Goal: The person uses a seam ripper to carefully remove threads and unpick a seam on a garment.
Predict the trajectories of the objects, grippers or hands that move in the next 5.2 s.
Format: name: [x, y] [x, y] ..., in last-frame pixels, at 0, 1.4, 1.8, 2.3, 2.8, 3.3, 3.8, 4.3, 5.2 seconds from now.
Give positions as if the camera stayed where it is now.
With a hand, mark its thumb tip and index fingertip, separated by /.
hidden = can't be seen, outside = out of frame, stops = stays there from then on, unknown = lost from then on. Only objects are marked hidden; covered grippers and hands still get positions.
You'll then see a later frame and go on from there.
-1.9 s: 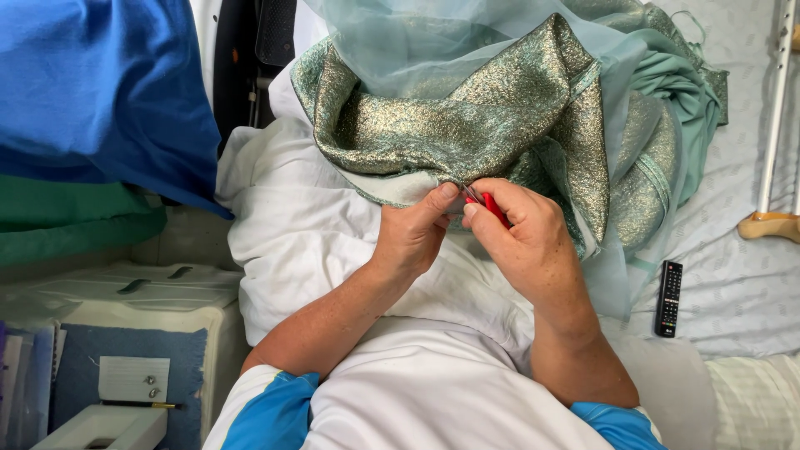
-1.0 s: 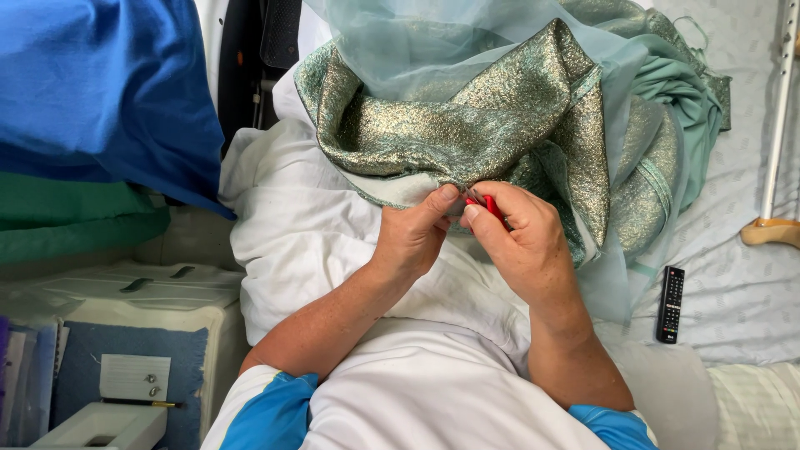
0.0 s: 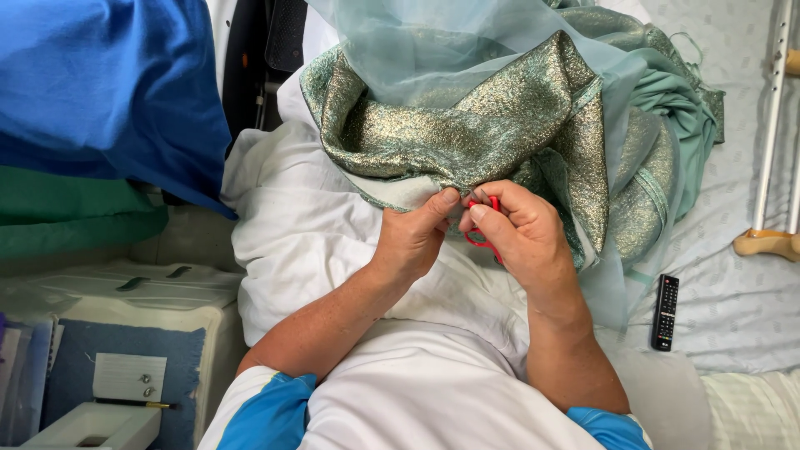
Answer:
right hand: [468, 212]/[462, 217] [466, 215]/[463, 199] [471, 218]/[466, 206] stops

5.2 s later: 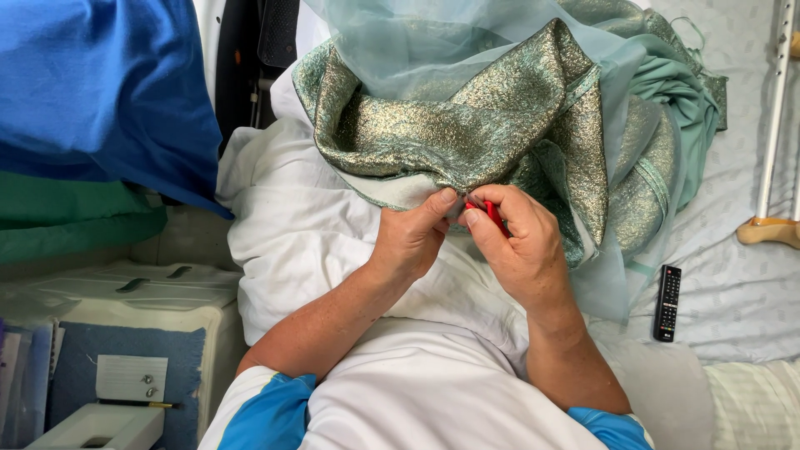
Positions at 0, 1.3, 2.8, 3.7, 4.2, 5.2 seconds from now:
right hand: [466, 215]/[466, 206] [470, 215]/[470, 207] [469, 214]/[470, 203] [482, 215]/[481, 195] [472, 215]/[471, 209] [473, 218]/[478, 195]

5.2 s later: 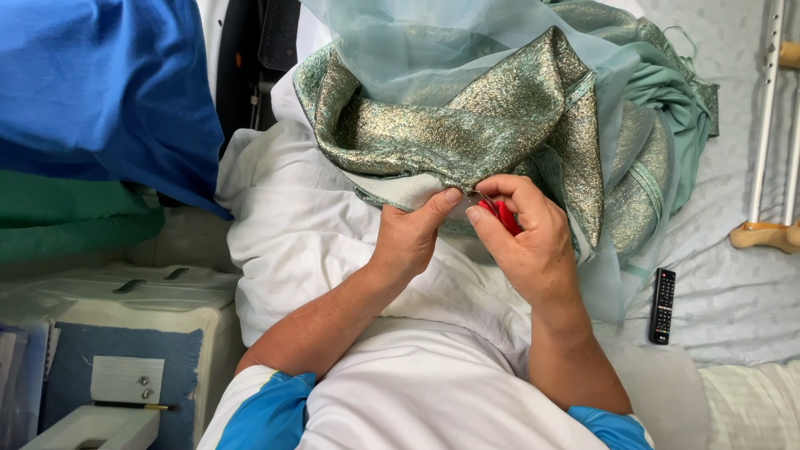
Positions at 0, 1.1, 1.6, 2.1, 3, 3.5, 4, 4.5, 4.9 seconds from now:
red thread snips: [501, 214] [494, 229] [496, 225] [501, 212] [518, 209] [517, 194] [517, 195] [529, 213] [515, 206]
left hand: [458, 193]/[453, 174] [459, 202]/[458, 183] [458, 200]/[456, 181] [450, 192]/[446, 171] [434, 173]/[435, 176] [427, 180]/[432, 180] [430, 179]/[435, 179] [449, 184]/[446, 169] [461, 192]/[455, 173]
right hand: [470, 216]/[475, 194] [508, 199]/[490, 186] [496, 203]/[486, 182] [472, 204]/[481, 168] [486, 194]/[492, 179] [486, 186]/[481, 191] [485, 187]/[477, 192] [502, 194]/[503, 162] [491, 187]/[486, 181]

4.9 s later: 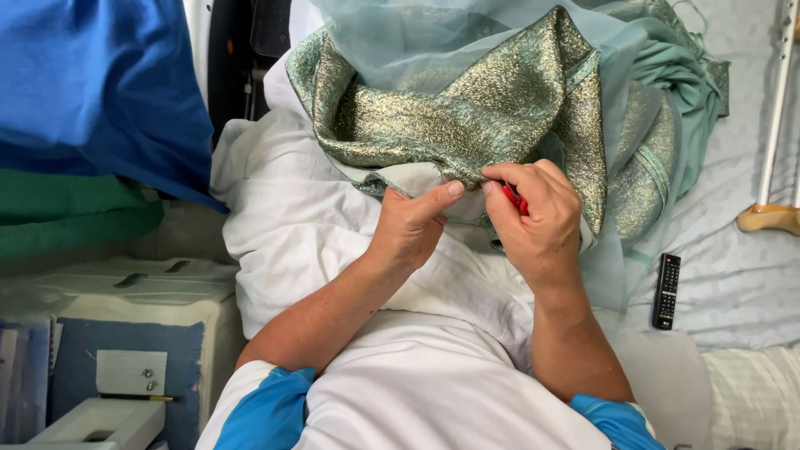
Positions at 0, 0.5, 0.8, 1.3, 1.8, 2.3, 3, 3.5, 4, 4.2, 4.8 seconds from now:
red thread snips: [515, 199] [531, 197] [529, 202] [502, 211] [516, 199] [510, 207] [528, 216] [516, 207] [534, 216] [615, 247] [501, 205]
left hand: [460, 184]/[453, 165] [464, 188]/[457, 168] [461, 190]/[457, 168] [472, 198]/[468, 174] [467, 194]/[468, 174] [466, 189]/[465, 168] [467, 192]/[465, 170] [469, 189]/[469, 172] [461, 185]/[458, 170] [452, 185]/[453, 173] [443, 180]/[449, 181]
right hand: [490, 179]/[485, 174] [498, 179]/[494, 176] [496, 185]/[500, 172] [480, 188]/[476, 176] [484, 188]/[482, 189] [488, 187]/[488, 184] [493, 196]/[495, 187] [491, 188]/[488, 186] [509, 195]/[501, 194] [592, 236]/[595, 228] [482, 184]/[478, 176]

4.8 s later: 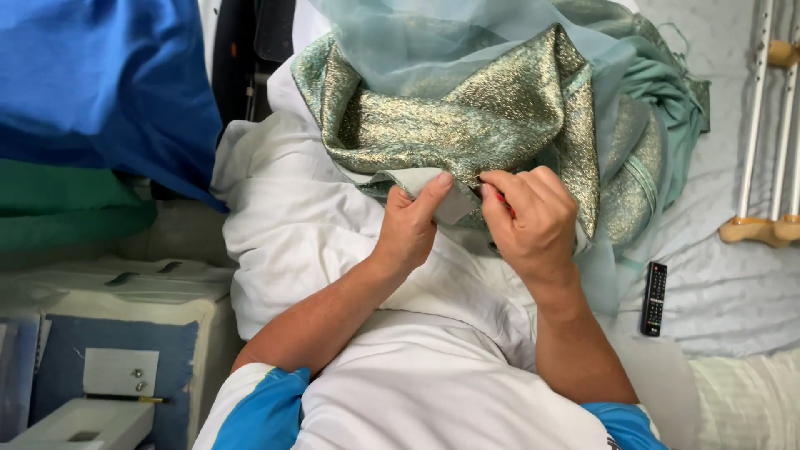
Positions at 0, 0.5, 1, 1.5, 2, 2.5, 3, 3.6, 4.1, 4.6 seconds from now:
red thread snips: [504, 201] [528, 201] [527, 215] [504, 213] [493, 245] [624, 205] [525, 193] [519, 162] [580, 162] [588, 197]
green and gold metallic garment with sheer layer: [509, 121] [515, 120] [520, 129] [537, 144] [520, 138] [511, 138] [513, 165] [559, 132] [570, 136] [566, 143]
left hand: [446, 178]/[452, 179] [422, 160]/[450, 171] [406, 166]/[425, 172] [412, 176]/[427, 185] [386, 136]/[382, 127] [317, 137]/[296, 98] [328, 131]/[308, 108] [283, 74]/[303, 80] [348, 93]/[403, 105] [481, 150]/[477, 146]
right hand: [485, 180]/[481, 173] [505, 185]/[499, 187] [495, 198]/[495, 171] [468, 211]/[467, 205] [468, 244]/[471, 243] [598, 191]/[596, 181] [492, 188]/[494, 186] [493, 164]/[494, 164] [542, 157]/[544, 153] [551, 183]/[543, 181]

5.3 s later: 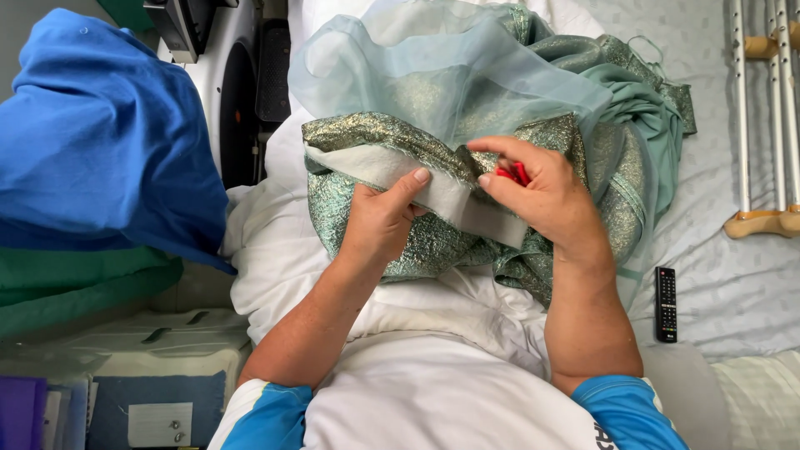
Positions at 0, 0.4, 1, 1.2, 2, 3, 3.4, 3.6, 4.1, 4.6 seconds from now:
red thread snips: [512, 174] [508, 173] [519, 174] [521, 173] [506, 176] [473, 194] stops
green and gold metallic garment with sheer layer: [500, 140] [497, 144] [496, 142] [494, 137] [486, 128] [477, 130] stops
left hand: [427, 169]/[420, 170] [412, 174]/[404, 179] [419, 169]/[407, 160] [429, 171]/[416, 164] [426, 181]/[421, 172] [448, 193]/[435, 168] stops
right hand: [488, 182]/[471, 153] [488, 181]/[478, 179] [493, 183]/[485, 180] [498, 178]/[485, 176] [480, 174]/[471, 169] [456, 197]/[452, 186] stops

